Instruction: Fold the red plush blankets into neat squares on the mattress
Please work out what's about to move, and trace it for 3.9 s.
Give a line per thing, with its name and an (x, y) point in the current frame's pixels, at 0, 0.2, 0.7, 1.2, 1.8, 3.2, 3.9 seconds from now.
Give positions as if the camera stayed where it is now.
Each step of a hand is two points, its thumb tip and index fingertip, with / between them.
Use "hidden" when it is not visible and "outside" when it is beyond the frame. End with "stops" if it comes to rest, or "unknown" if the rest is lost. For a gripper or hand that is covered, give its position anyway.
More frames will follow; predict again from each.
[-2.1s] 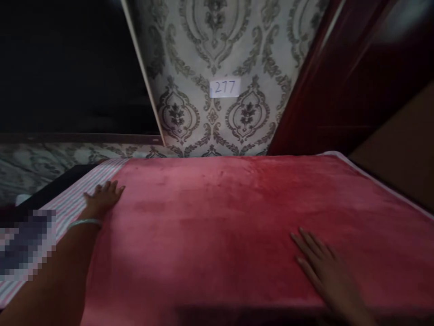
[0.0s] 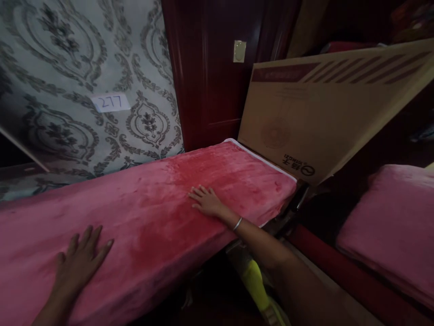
right hand: (192, 206)/(189, 195) (230, 186)/(230, 178) (274, 178)/(277, 174) (265, 185)/(267, 179) (220, 198)/(218, 189) (258, 182)/(260, 177) (209, 188)/(206, 179)

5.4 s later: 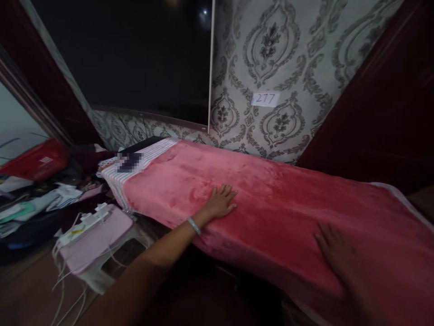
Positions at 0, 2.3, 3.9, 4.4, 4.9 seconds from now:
red plush blanket: (261, 208) (261, 208) (247, 205) (252, 208) (250, 205)
left hand: (236, 206)/(236, 192) (152, 166)/(152, 160) unknown

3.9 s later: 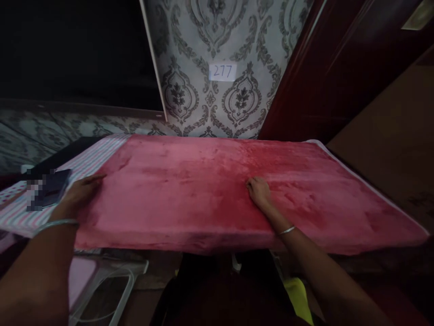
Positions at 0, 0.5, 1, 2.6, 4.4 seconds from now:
red plush blanket: (227, 190) (232, 192) (233, 191) (214, 190) (259, 166)
right hand: (249, 185)/(245, 187) (253, 181)/(252, 184) (259, 176)/(258, 178) (247, 187)/(245, 185) unknown

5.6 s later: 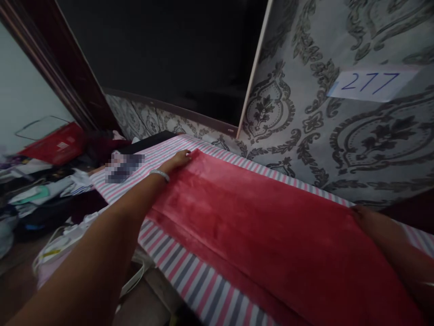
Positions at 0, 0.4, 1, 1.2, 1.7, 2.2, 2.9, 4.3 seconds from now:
red plush blanket: (295, 240) (288, 247) (323, 276) (325, 272) (327, 271) (315, 282) (310, 286) (301, 279)
left hand: (196, 158)/(192, 155) (159, 187)/(159, 183) (152, 191)/(147, 198) (151, 193)/(148, 198) (160, 189)/(157, 187) (138, 191)/(136, 189) unknown
right hand: (348, 208)/(348, 217) (307, 280)/(292, 261) outside/(343, 323) outside outside/(329, 306) outside outside outside/(263, 297)

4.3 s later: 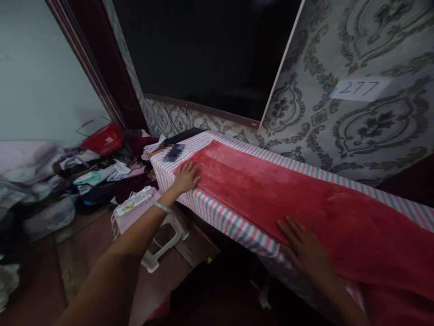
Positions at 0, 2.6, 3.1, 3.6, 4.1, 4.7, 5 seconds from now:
red plush blanket: (305, 208) (305, 201) (274, 194) (268, 194) (273, 194) (277, 190) (285, 194)
left hand: (198, 177)/(199, 168) (267, 178)/(266, 176) (339, 207)/(318, 199) (325, 222)/(329, 207) (308, 265)/(312, 272) (365, 238)/(355, 242) (353, 237)/(336, 238)
right hand: (283, 242)/(279, 223) outside/(430, 210) (384, 308)/(364, 284) outside (341, 320)/(340, 297) outside outside

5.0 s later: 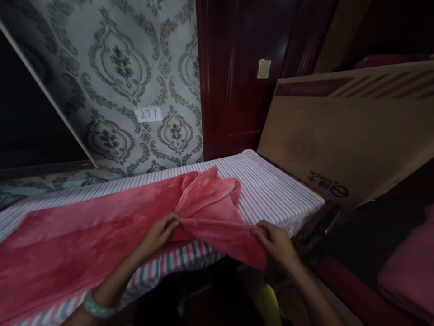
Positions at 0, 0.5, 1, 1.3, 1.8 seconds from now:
red plush blanket: (139, 226) (147, 224) (151, 216) (148, 218) (130, 231)
left hand: (180, 222)/(179, 228) (198, 179)/(195, 180) unknown
right hand: (254, 229)/(254, 233) (239, 206)/(238, 204) (238, 208)/(236, 208) (239, 201)/(235, 196) (223, 181)/(221, 177)

